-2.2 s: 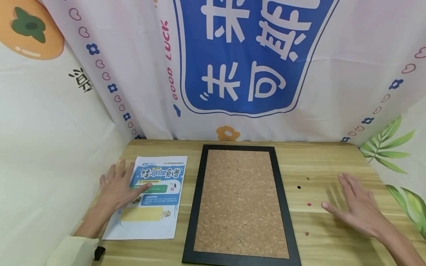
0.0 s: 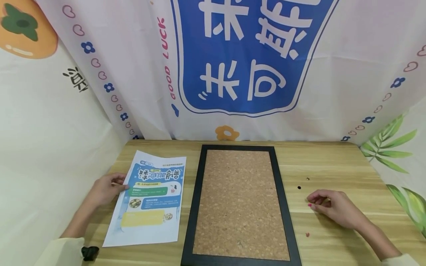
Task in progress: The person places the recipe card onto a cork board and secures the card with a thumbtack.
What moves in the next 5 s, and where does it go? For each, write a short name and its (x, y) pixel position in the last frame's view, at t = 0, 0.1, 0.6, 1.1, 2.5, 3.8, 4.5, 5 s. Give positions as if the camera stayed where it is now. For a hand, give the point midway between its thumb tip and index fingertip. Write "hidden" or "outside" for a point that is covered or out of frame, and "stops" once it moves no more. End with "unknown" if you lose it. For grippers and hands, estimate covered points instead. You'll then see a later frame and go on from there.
printed recipe card: (150, 197) (151, 195) (144, 185) (162, 179) (223, 188) (238, 197) (241, 198) (241, 199)
pink thumbtack: (310, 205) (310, 205) (310, 203) (310, 203) (302, 201) (277, 191) (268, 188) (258, 181)
left hand: (122, 181) (121, 181) (114, 172) (131, 165) (191, 170) (207, 176) stops
right hand: (302, 204) (301, 204) (300, 204) (300, 204) (295, 202) (269, 191) (260, 187) (251, 182)

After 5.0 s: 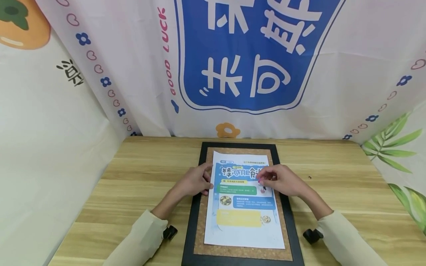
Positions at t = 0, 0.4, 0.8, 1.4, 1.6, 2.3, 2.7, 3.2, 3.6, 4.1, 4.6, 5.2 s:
pink thumbtack: (260, 180) (254, 177) (249, 174) (237, 170) (235, 169) (230, 166) (226, 162) (223, 159) (223, 157) (222, 157) stops
right hand: (252, 181) (246, 178) (241, 175) (230, 170) (228, 169) (222, 165) (220, 162) (217, 160) (216, 159) (214, 158) stops

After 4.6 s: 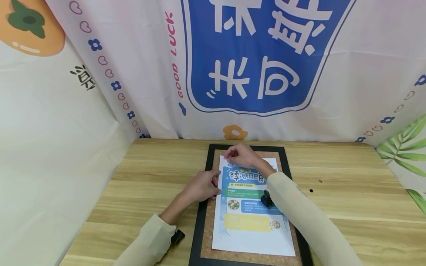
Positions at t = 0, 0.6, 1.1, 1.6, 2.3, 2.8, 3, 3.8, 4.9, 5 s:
right hand: (220, 159) (220, 158) (220, 157) (219, 156) (219, 156) (220, 156) (224, 154) (242, 164) (266, 178) (270, 178)

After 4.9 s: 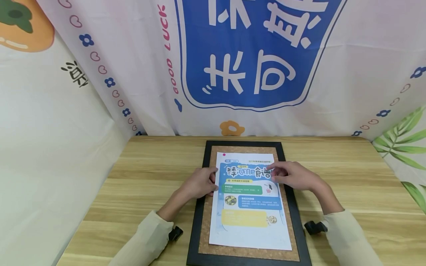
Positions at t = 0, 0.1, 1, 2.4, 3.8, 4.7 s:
black thumbtack: (308, 185) (308, 185) (308, 185) (306, 184) (285, 165) (273, 156)
right hand: (263, 173) (267, 174) (302, 183) (298, 184) (279, 165) (266, 155)

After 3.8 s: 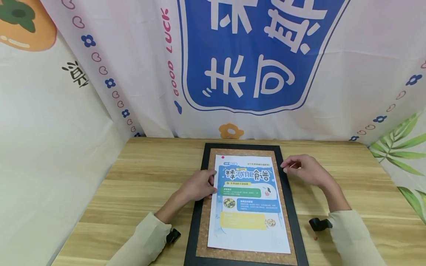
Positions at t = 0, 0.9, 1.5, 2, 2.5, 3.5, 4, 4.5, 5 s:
black thumbtack: (284, 168) (272, 160) (269, 159) stops
right hand: (277, 168) (265, 158) (262, 158) (260, 158) (260, 158) (259, 156) (259, 156) (260, 156) (265, 159)

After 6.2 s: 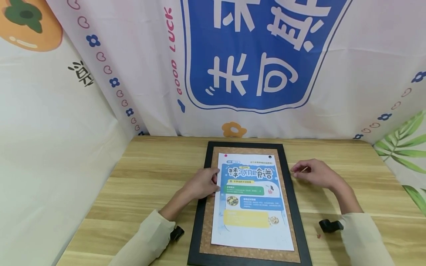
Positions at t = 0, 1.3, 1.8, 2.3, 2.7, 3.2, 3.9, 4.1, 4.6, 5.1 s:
red thumbtack: (319, 236) (319, 236) (319, 236) (319, 236) (319, 236) (319, 236) (318, 236) (317, 235) (300, 224) (284, 220)
right hand: (286, 174) (300, 198) (309, 204) (312, 223) (312, 233) (312, 238) (309, 237) (309, 236) (292, 223) (277, 220)

